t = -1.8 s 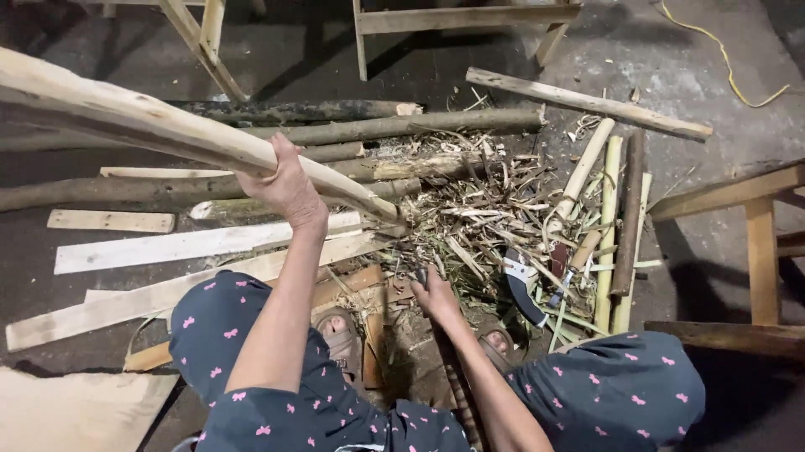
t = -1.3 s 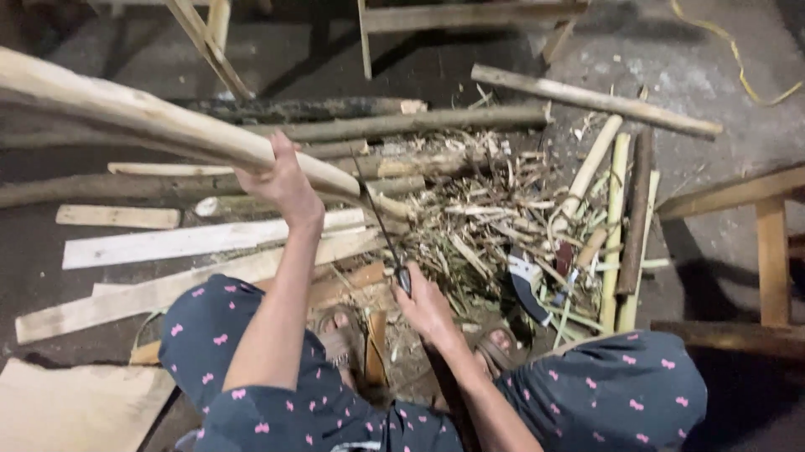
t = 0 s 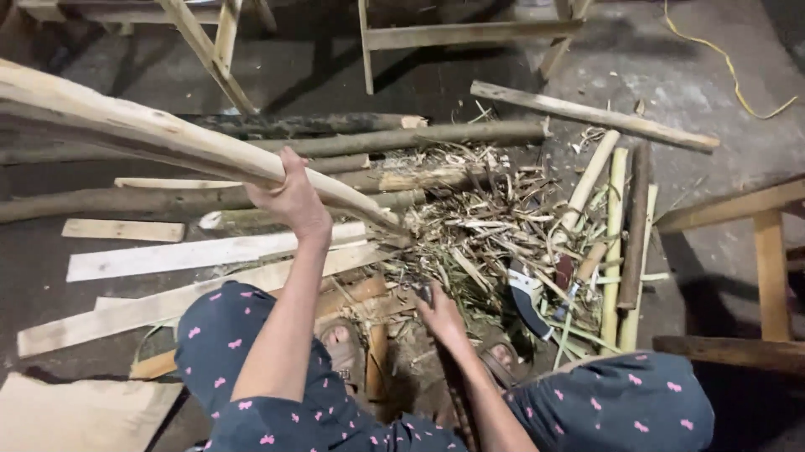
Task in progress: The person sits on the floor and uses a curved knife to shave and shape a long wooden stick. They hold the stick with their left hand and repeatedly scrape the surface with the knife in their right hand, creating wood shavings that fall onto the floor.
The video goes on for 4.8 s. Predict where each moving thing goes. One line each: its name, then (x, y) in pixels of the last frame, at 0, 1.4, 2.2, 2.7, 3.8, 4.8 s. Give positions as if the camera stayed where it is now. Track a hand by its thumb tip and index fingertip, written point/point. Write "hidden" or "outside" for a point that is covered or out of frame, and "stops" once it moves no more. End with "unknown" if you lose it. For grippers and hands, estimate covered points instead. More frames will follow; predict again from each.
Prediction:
long peeled wooden stick: (208, 151) (229, 136) (229, 176) (215, 199) (227, 193) (244, 195)
long curved knife: (416, 266) (417, 255) (449, 256) (431, 251) (384, 249) (413, 247)
left hand: (283, 147)/(268, 158) (299, 127)/(279, 133) (153, 122)/(145, 133) (153, 154)/(151, 161) (203, 154)/(195, 157) (229, 168)/(213, 158)
right hand: (416, 302)/(422, 288) (416, 299)/(425, 292) (450, 295)/(458, 278) (438, 300)/(443, 284) (394, 304)/(402, 301) (419, 308)/(422, 305)

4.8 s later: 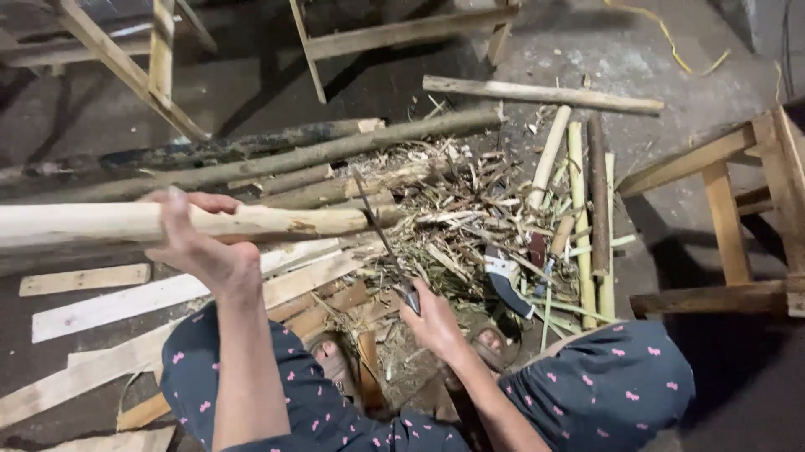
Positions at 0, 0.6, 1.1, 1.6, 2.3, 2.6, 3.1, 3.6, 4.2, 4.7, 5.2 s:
long peeled wooden stick: (201, 220) (197, 221) (197, 220) (187, 221) (195, 163) (196, 179) (187, 195) (187, 184) (202, 183) (199, 182) (195, 180)
long curved knife: (387, 245) (376, 234) (385, 228) (441, 243) (412, 237) (367, 252) (335, 243) (405, 254) (363, 239) (369, 249) (364, 230)
left hand: (179, 195)/(162, 187) (114, 201)/(127, 208) (77, 204)/(91, 212) (77, 232)/(94, 216) (292, 159)/(268, 164) (224, 146)/(206, 155) (188, 158)/(178, 171) (206, 162)/(193, 167) (209, 153)/(206, 162) (197, 150)/(196, 158) (207, 156)/(208, 166)
right hand: (403, 303)/(405, 299) (400, 298)/(400, 290) (412, 292)/(412, 277) (445, 283)/(450, 267) (419, 287)/(424, 286) (383, 299)/(388, 297) (366, 305)/(367, 298) (404, 290)/(411, 284) (373, 298)/(375, 292) (378, 300)/(378, 283) (381, 290)/(384, 277)

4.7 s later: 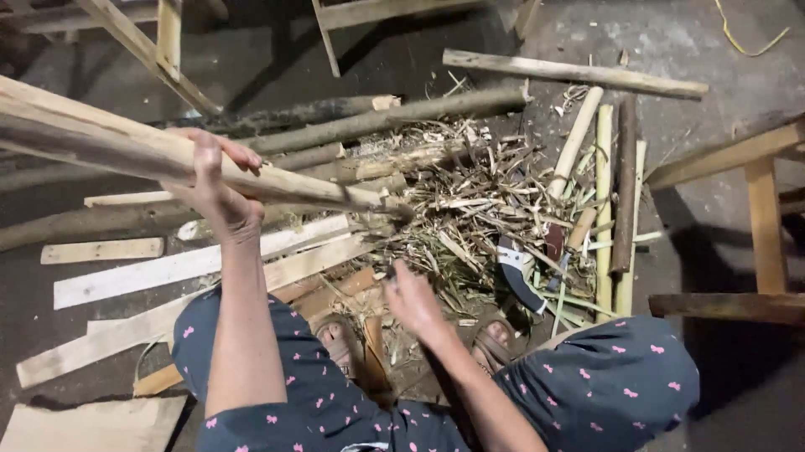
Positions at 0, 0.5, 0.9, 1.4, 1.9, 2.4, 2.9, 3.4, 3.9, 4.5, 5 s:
long peeled wooden stick: (201, 164) (196, 163) (203, 159) (196, 155) (219, 126) (192, 172) (179, 213) (185, 207) (191, 213) (179, 217) (186, 214)
long curved knife: (380, 236) (375, 216) (390, 219) (419, 246) (416, 231) (353, 224) (391, 232) (361, 227) (388, 225) (423, 227) (437, 230)
left hand: (199, 131)/(199, 138) (208, 138)/(210, 148) (206, 133)/(208, 140) (236, 146)/(205, 124) (336, 129)/(306, 130) (174, 129)/(184, 149) (111, 190)/(125, 183) (186, 175)/(181, 177) (124, 190)/(139, 194) (87, 208)/(88, 209) (65, 221)/(103, 224)
right hand: (386, 288)/(388, 270) (389, 278)/(394, 265) (399, 274)/(405, 260) (421, 285)/(428, 279) (414, 277)/(422, 277) (374, 291)/(381, 284) (410, 276)/(412, 277) (386, 292)/(390, 296) (403, 277)/(408, 271) (433, 267)/(436, 264) (436, 259)/(445, 251)

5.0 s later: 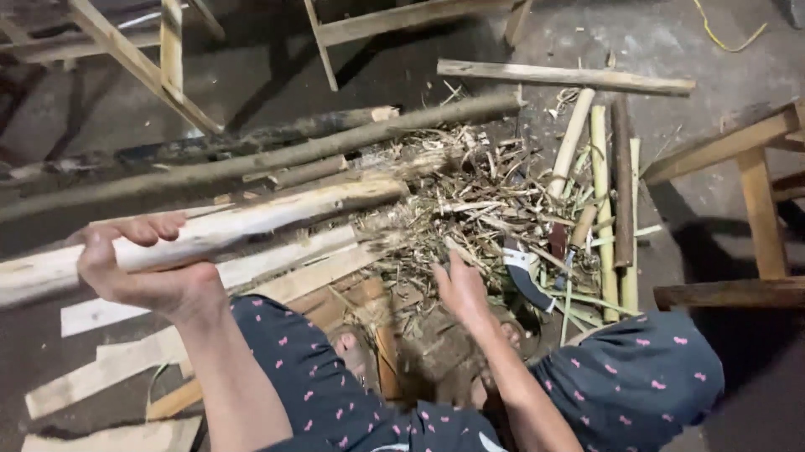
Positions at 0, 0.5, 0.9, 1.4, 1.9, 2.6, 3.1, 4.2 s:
long peeled wooden stick: (201, 234) (200, 236) (214, 230) (204, 227) (193, 233) (209, 244) (213, 203) (229, 260)
long curved knife: (435, 239) (398, 230) (348, 230) (399, 242) (439, 238) (418, 247) (425, 250) (403, 254)
left hand: (92, 245)/(124, 247) (120, 229)/(130, 224) (143, 212)/(153, 215) (177, 193)/(173, 201) (71, 272)/(50, 247) (140, 238)/(183, 240) (292, 186)/(265, 183) (201, 245)/(216, 249)
right hand: (436, 267)/(444, 259) (424, 281)/(429, 271) (392, 299)/(400, 298) (420, 293)/(417, 286) (443, 270)/(446, 274) (431, 287)/(438, 278) (431, 283)/(438, 288) (424, 298)/(421, 295)

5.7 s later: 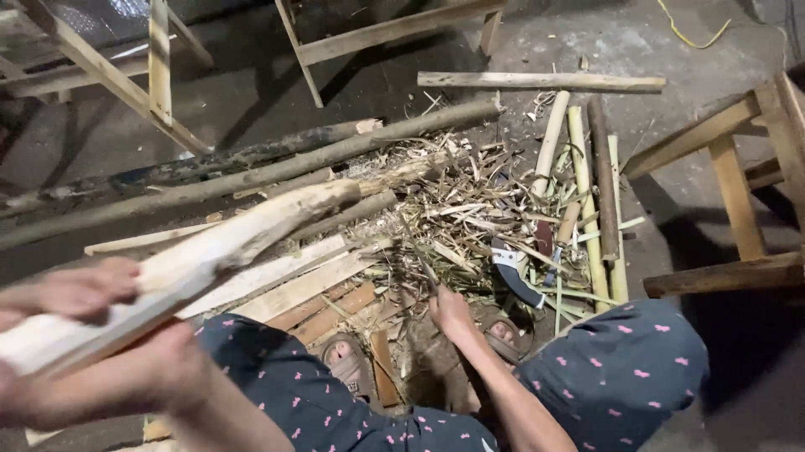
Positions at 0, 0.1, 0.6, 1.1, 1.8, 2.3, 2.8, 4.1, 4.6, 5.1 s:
long peeled wooden stick: (186, 267) (190, 261) (214, 270) (210, 273) (223, 268) (205, 249) (196, 274) (221, 277) (201, 252) (204, 297)
long curved knife: (419, 254) (401, 228) (372, 248) (347, 228) (413, 234) (406, 234) (379, 257) (352, 246) (421, 250) (341, 250)
left hand: (6, 380)/(37, 311) (3, 354)/(67, 295) (152, 259)/(130, 241) (95, 293)/(127, 283) (101, 284)/(116, 271) (213, 211)/(190, 220) (185, 239)/(152, 240) (219, 246)/(202, 259) (39, 337)/(76, 312) (166, 289)/(151, 287)
right hand: (436, 301)/(434, 302) (425, 287)/(425, 273) (398, 302)/(395, 301) (401, 304)/(396, 300) (432, 283)/(430, 280) (419, 292)/(420, 291) (401, 299)/(403, 282) (388, 316)/(385, 318) (431, 282)/(434, 286) (391, 307)/(387, 306)

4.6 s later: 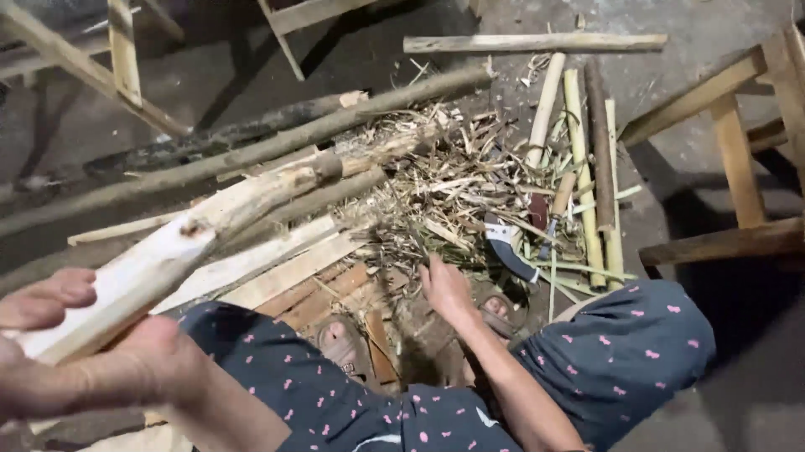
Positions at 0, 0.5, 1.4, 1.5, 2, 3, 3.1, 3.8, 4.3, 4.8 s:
long peeled wooden stick: (163, 257) (171, 304) (185, 304) (185, 309) (188, 298) (153, 273) (146, 269) (143, 247) (141, 260) (137, 264)
long curved knife: (413, 236) (327, 242) (374, 242) (393, 241) (414, 230) (391, 230) (391, 230) (324, 234) (388, 221) (392, 221)
left hand: outside/(32, 330) (128, 299)/(112, 297) (136, 307)/(116, 301) (145, 314)/(122, 306) (80, 322)/(61, 317) (135, 241)/(123, 235) (128, 239)/(122, 238) (113, 218)/(114, 224) (93, 236)/(102, 237) (110, 256)/(108, 249)
right hand: (425, 268)/(428, 271) (381, 297)/(377, 296) (414, 295)/(405, 279) (413, 279)/(412, 262) (432, 275)/(431, 262) (411, 283)/(412, 280) (411, 283)/(414, 280) (374, 295)/(374, 280) (423, 265)/(419, 252) (422, 267)/(420, 261)

